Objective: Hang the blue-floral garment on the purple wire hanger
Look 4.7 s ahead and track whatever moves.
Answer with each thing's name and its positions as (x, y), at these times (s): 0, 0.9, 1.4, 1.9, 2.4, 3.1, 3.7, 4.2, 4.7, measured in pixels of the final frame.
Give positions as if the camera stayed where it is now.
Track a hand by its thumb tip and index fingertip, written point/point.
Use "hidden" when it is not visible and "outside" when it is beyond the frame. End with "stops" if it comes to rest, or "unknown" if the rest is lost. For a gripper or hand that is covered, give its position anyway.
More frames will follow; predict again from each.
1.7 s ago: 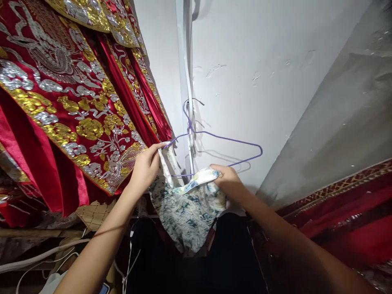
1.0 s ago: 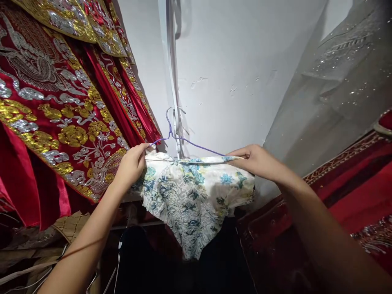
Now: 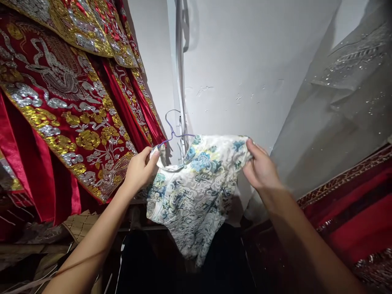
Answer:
blue-floral garment: (196, 189) (165, 241) (185, 195) (172, 200) (173, 200) (183, 192) (184, 192) (186, 201) (208, 211)
purple wire hanger: (179, 140) (172, 199) (186, 144) (178, 153) stops
left hand: (158, 154)/(157, 158) (183, 179)/(188, 166) (172, 204)/(170, 196) (169, 223)/(167, 215) (163, 222)/(152, 215) (191, 231)/(193, 235) (167, 150)/(171, 151) (148, 201)/(152, 201) (199, 227)/(206, 233)
right hand: (245, 140)/(238, 138) (185, 195)/(192, 168) (194, 162)/(209, 135) (196, 215)/(192, 226) (192, 223)/(196, 237) (191, 155)/(189, 162) (189, 176)/(190, 185) (203, 213)/(203, 226) (213, 212)/(191, 218)

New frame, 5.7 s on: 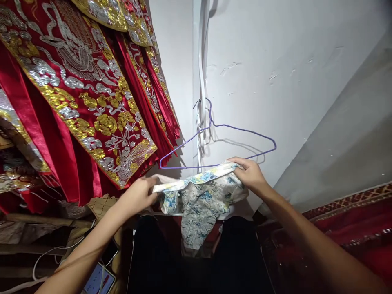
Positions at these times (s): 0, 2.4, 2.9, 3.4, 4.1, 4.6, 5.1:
blue-floral garment: (201, 203) (209, 229) (158, 238) (197, 194) (186, 192) (187, 191) (194, 181)
purple wire hanger: (214, 145) (184, 174) (164, 196) (203, 140) (199, 143) stops
left hand: (157, 192)/(157, 195) (186, 163)/(197, 163) (195, 166)/(193, 163) unknown
right hand: (232, 169)/(223, 164) outside/(235, 245) (190, 195)/(192, 160) (224, 154)/(234, 123) (200, 220)/(202, 236) (201, 220)/(201, 232) (198, 222)/(199, 236)

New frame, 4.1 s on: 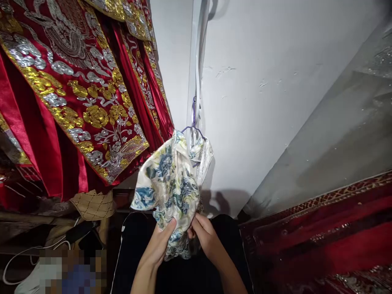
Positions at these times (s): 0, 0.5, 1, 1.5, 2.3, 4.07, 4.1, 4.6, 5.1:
blue-floral garment: (176, 189) (178, 188) (184, 179) (185, 184) (192, 179) (191, 173) (193, 173) (192, 203) (195, 233)
left hand: (173, 216)/(172, 207) (173, 216)/(181, 212) (183, 224)/(172, 209) (188, 223)/(189, 226) (187, 148)/(188, 149) (134, 152)/(133, 160) (138, 157)/(138, 165) (170, 193)/(172, 195) (197, 203)/(197, 186)
right hand: (188, 216)/(189, 231) (189, 216)/(188, 228) (186, 219)/(186, 232) (201, 147)/(197, 156) (192, 159)/(190, 168) (193, 196)/(195, 208) (194, 197)/(195, 209) (198, 206)/(203, 220) unknown

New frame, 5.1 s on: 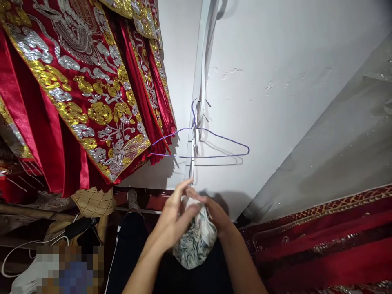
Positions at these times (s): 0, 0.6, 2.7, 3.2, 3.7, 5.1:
blue-floral garment: (196, 237) (186, 205) hidden (166, 236) (189, 183) (187, 187)
purple wire hanger: (197, 141) (197, 141) (176, 136) (183, 189) (202, 135) (206, 146)
left hand: (198, 206)/(199, 188) (164, 196)/(158, 202) (175, 120)/(163, 136) (194, 133)/(201, 165) (138, 142)/(157, 140) (177, 207)/(170, 195)

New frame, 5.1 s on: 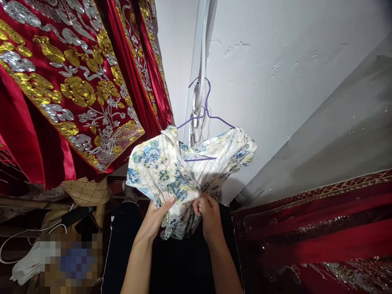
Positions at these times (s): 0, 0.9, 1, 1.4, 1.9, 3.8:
blue-floral garment: (183, 176) (199, 170) (200, 169) (191, 171) (189, 167) (197, 232)
left hand: (173, 196)/(165, 183) (187, 203)/(189, 204) (188, 202)/(189, 206) (199, 206)/(200, 212) (201, 208)/(204, 208) (211, 210)/(210, 220)
right hand: (195, 194)/(195, 205) (186, 197)/(186, 211) (191, 187)/(189, 200) (224, 109)/(216, 123) (203, 143)/(202, 144) (201, 183)/(189, 202)

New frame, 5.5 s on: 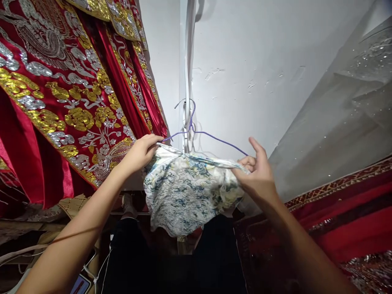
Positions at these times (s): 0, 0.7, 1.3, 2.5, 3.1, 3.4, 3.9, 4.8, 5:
blue-floral garment: (189, 189) (196, 181) (198, 235) (175, 190) (181, 181) (182, 183) (180, 196) (179, 181) (184, 177)
purple wire hanger: (196, 143) (190, 129) (183, 167) (176, 134) (190, 134) (190, 131) (187, 150) (180, 139) (180, 139)
left hand: (156, 147)/(166, 142) (148, 137)/(151, 136) (182, 140)/(187, 155) (155, 135)/(163, 121) (162, 125)/(171, 118) (162, 121)/(172, 114) (159, 146)/(162, 132) (171, 151)/(158, 147) (160, 154)/(152, 150)

